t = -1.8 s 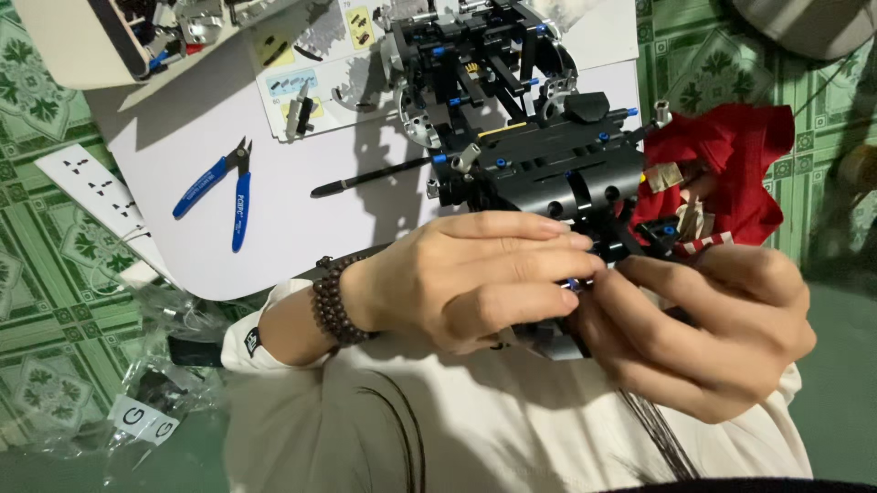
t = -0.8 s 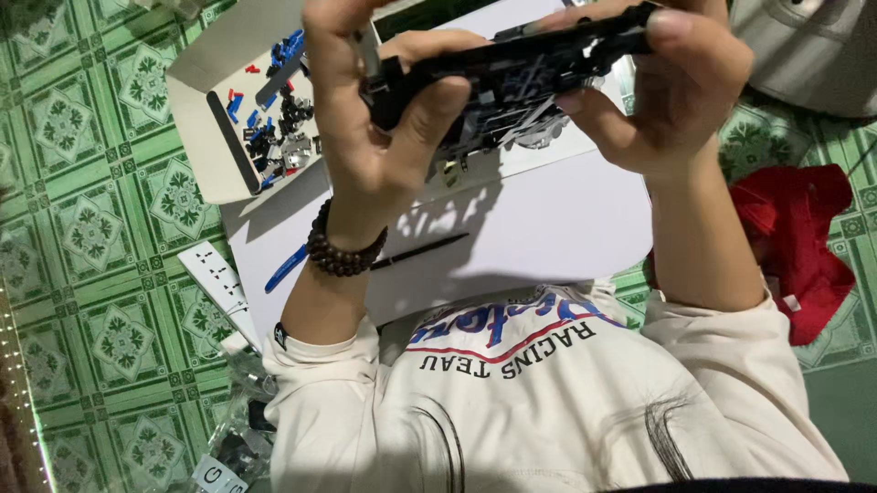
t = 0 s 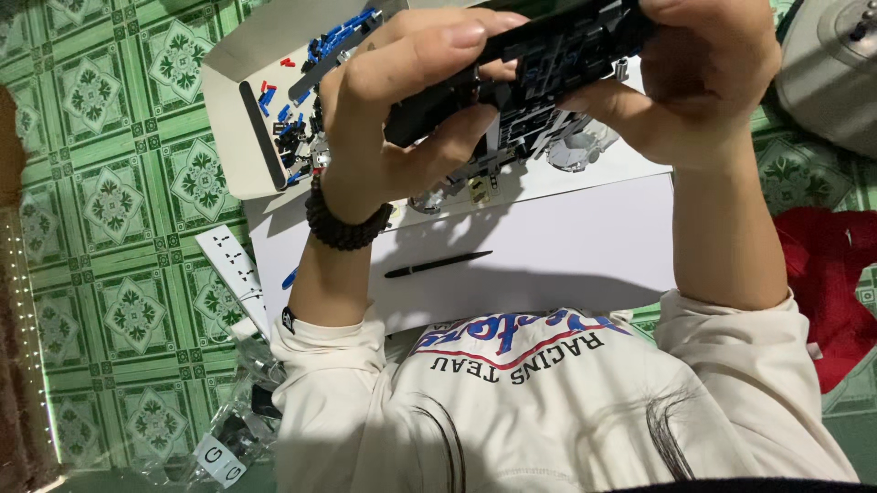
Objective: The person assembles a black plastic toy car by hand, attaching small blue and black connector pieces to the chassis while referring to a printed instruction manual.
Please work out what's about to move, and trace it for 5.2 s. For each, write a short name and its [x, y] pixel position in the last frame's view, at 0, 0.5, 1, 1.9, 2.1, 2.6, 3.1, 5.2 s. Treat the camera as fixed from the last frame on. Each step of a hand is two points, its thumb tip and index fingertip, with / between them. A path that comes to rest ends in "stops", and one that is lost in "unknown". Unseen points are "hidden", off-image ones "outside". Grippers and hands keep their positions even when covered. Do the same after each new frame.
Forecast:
black toy car chassis: [534, 85] [516, 84] [521, 80] [519, 80] [522, 78] [504, 93] [463, 107] [520, 67]
left hand: [492, 104]/[466, 42] [422, 89]/[448, 35] [454, 102]/[448, 36] [487, 106]/[436, 33] [486, 112]/outside [488, 114]/[361, 9] [424, 101]/[395, 27] [457, 66]/[420, 20]
right hand: [575, 100]/[667, 13] [574, 98]/[669, 6] [578, 96]/[662, 1] [569, 90]/outside [585, 91]/outside [527, 103]/[539, 9] [484, 49]/[466, 12] unknown

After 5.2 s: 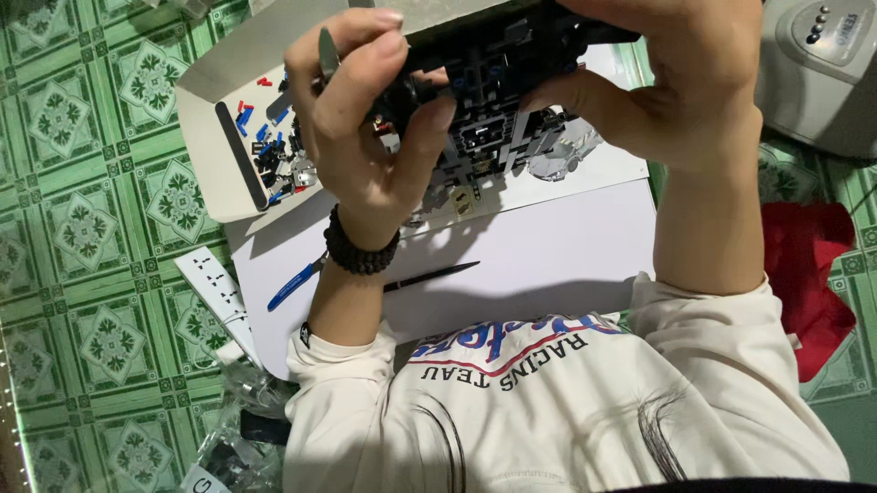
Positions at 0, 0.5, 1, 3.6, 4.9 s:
black toy car chassis: [493, 96] [502, 80] [524, 56] [519, 142] [544, 125]
left hand: [432, 95]/[392, 55] [473, 118]/[426, 16] [521, 54]/outside [454, 153]/[450, 121] [505, 201]/[446, 99]

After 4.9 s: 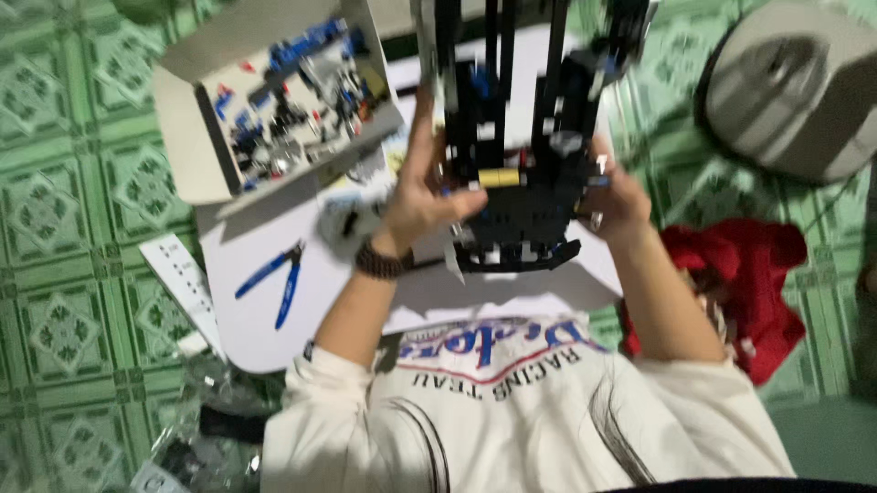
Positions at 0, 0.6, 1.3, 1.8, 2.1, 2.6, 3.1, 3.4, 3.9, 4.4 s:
black toy car chassis: [523, 123] [516, 165] [508, 168] [510, 181] [510, 181] [523, 193] [520, 194] [519, 191] [516, 182] [516, 182]
black curved bumper piece: [514, 257] [512, 251] [508, 235] [509, 234] [501, 236] [510, 234] stops
left hand: [483, 192]/[431, 88] [466, 139]/[456, 90] [476, 220]/[474, 189] [471, 235]/[471, 199] [467, 241]/[467, 201] [483, 240]/[473, 203] [473, 235]/[468, 199] [477, 234]/[454, 194] [486, 235]/[465, 195] [485, 234]/[456, 195]
right hand: [610, 173]/[590, 146] [571, 146]/[552, 117] [551, 140]/[546, 140] [574, 134]/[576, 132] [590, 165]/[596, 147] [533, 232]/[550, 213] [542, 233]/[548, 227] [543, 233]/[557, 214] [550, 232]/[561, 212] [542, 230]/[554, 213]

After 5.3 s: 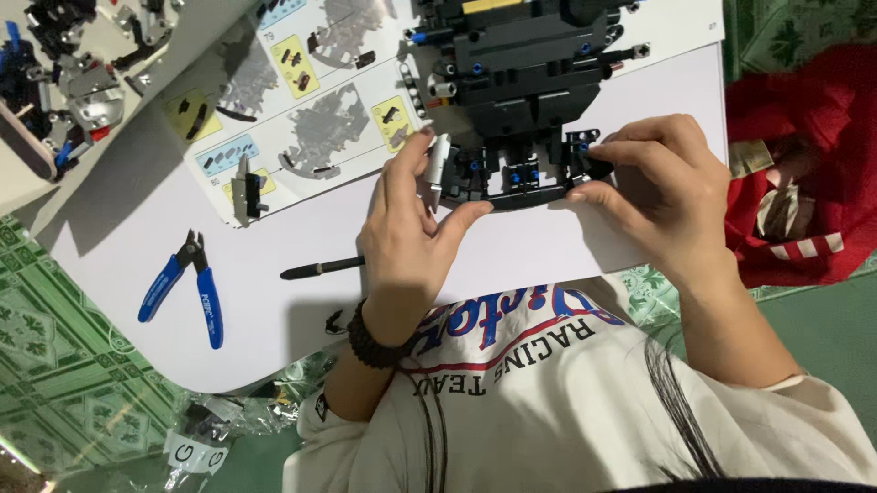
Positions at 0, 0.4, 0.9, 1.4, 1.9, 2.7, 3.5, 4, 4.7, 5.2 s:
black toy car chassis: [523, 68] [516, 70] [523, 80] [538, 38] [548, 20] [558, 19] [558, 19] [558, 19] [558, 19] [503, 59]
black curved bumper piece: [526, 192] [524, 190] [513, 197] [516, 188] [518, 191] [529, 189] [529, 189] [529, 189] [529, 189] [491, 166]
left hand: [483, 205]/[425, 140] [474, 210]/[412, 142] [445, 240]/[392, 189] [321, 249]/[304, 243] [246, 194]/[241, 180] [252, 187]/[241, 170] [249, 182]/[239, 166] [248, 181]/[242, 165] [265, 189]/[256, 172] [288, 210]/[262, 215]
right hand: [573, 191]/[597, 151] [578, 189]/[595, 149] [590, 197]/[597, 158] [596, 187]/[594, 160] [580, 193]/[577, 180] [576, 184]/[588, 167] [580, 188]/[595, 170] [581, 196]/[598, 174] [578, 192]/[594, 168] [578, 142]/[579, 124]

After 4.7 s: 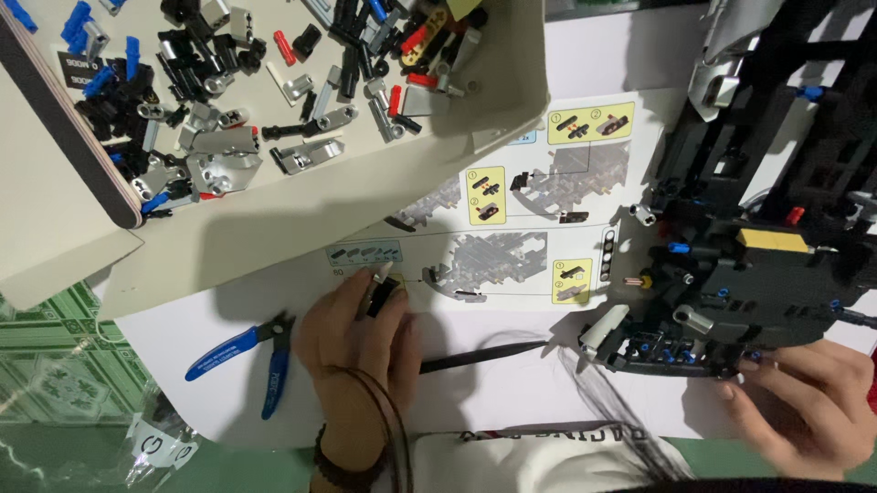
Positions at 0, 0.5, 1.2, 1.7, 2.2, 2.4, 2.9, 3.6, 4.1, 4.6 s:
black toy car chassis: [774, 222] [690, 229] [683, 258] [678, 274] [727, 283] [731, 281] [728, 276] [709, 258] [701, 263] [695, 262]
black curved bumper piece: [671, 364] [666, 361] [702, 373] [697, 397] [698, 470] [700, 477] [699, 471] outside [688, 461] [686, 462]
left hand: [411, 320]/[405, 298] [452, 374]/[468, 430] [758, 409]/[740, 412] [730, 438]/[723, 434] outside outside outside outside outside/[724, 477] outside/[722, 475]
right hand: [721, 383]/[750, 371] [780, 380]/[779, 354] [779, 402]/[772, 385] [786, 444]/[772, 447] [786, 483]/outside [785, 488]/outside [789, 482]/outside [777, 460]/[788, 476] [784, 460]/[783, 470] [775, 457]/[775, 468]

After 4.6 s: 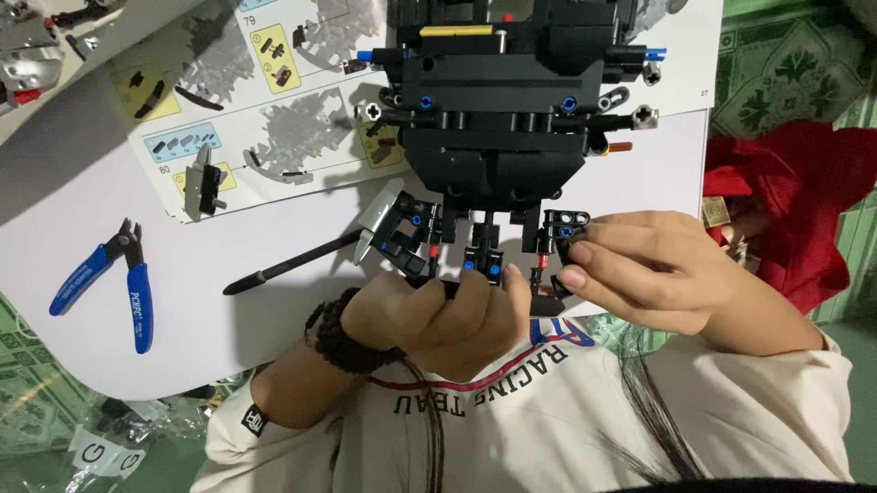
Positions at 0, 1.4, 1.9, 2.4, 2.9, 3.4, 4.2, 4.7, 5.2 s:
black toy car chassis: [496, 103] [497, 94] [492, 93] [480, 89] [480, 92] [487, 92] [508, 85] [501, 89] [494, 100]
black curved bumper piece: [482, 274] [477, 257] [478, 243] [474, 242] [469, 231] [467, 239] [460, 252] [460, 252] [474, 250]
left hand: [519, 303]/[512, 277] [518, 294]/[508, 263] [506, 247]/[486, 282] [507, 245]/[490, 271] [516, 265]/[487, 278] [532, 306]/[486, 287] [495, 305]/[480, 288] [486, 299]/[477, 285] [529, 326]/[469, 297]
right hand: [579, 267]/[571, 270] [575, 277]/[566, 274] [569, 268]/[561, 270] [565, 273]/[553, 273] [567, 287]/[550, 277] [568, 281]/[561, 274] [570, 271]/[568, 272] [561, 279]/[553, 283] [547, 283]/[532, 281]

